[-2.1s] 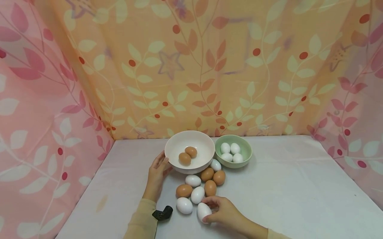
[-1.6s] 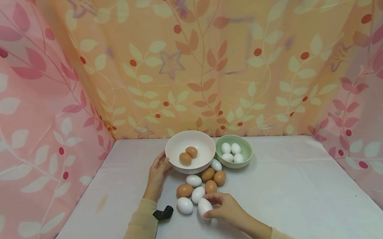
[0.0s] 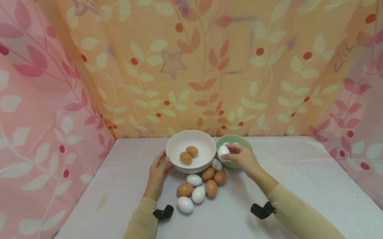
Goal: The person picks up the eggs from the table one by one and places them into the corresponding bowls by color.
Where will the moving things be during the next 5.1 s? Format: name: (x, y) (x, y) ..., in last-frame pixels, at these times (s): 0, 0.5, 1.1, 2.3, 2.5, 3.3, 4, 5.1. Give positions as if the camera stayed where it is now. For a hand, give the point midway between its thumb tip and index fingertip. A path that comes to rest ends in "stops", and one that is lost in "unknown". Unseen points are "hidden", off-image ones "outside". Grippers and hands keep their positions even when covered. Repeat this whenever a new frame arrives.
right hand: (223, 151) (223, 145) (222, 145) (221, 147) (221, 148) (228, 150) (227, 170) (225, 177)

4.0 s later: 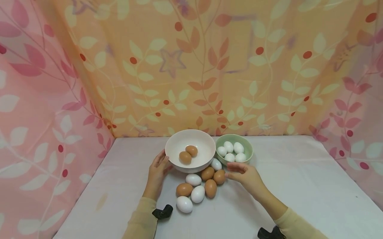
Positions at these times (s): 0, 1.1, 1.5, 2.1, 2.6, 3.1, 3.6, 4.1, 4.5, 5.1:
brown egg: (220, 177) (220, 177) (220, 177) (220, 177) (220, 177) (220, 177) (215, 165) (206, 155) (201, 149) (191, 146)
right hand: (226, 170) (224, 177) (223, 177) (220, 176) (219, 177) (220, 176) (213, 163) (205, 152) (199, 147) (189, 143)

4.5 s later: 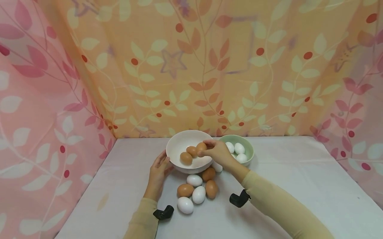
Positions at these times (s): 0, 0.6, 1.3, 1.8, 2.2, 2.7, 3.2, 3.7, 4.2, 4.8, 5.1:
brown egg: (202, 149) (192, 147) (182, 144) (179, 146) (178, 150) (176, 155) (179, 157) (183, 156) stops
right hand: (200, 148) (190, 143) (180, 143) (176, 146) (176, 149) (174, 155) (177, 154) (183, 151) (203, 163) (216, 175) (216, 179)

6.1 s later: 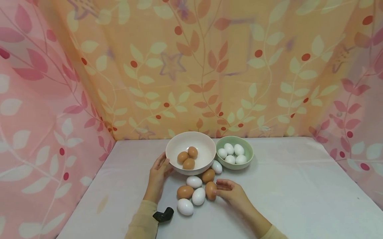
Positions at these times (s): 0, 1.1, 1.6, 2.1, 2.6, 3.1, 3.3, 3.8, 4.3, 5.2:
brown egg: (211, 191) (211, 190) (210, 190) (210, 190) (210, 186) (212, 171) (210, 163) (202, 152) (197, 149) (191, 152)
right hand: (215, 187) (210, 189) (209, 190) (209, 190) (211, 184) (212, 168) (210, 161) (202, 150) (196, 147) (188, 150)

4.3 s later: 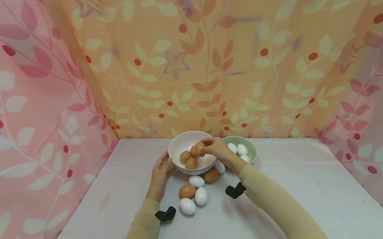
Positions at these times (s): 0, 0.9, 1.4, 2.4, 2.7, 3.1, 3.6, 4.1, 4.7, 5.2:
brown egg: (200, 149) (194, 152) (194, 151) (198, 155) stops
right hand: (199, 146) (191, 149) (192, 151) (197, 155) (197, 157) (195, 151) (201, 157) (207, 175) (207, 186) (205, 193)

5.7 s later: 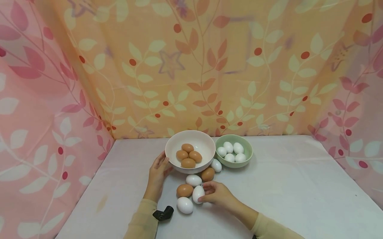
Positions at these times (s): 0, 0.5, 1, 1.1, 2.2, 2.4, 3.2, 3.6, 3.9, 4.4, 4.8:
white egg: (198, 195) (198, 195) (198, 195) (198, 195) (213, 181) (216, 177) (225, 165) (228, 160) (231, 155) (232, 148) (233, 146)
right hand: (199, 195) (196, 195) (195, 196) (196, 196) (211, 182) (214, 178) (224, 165) (226, 160) (229, 153) (230, 147) (232, 145)

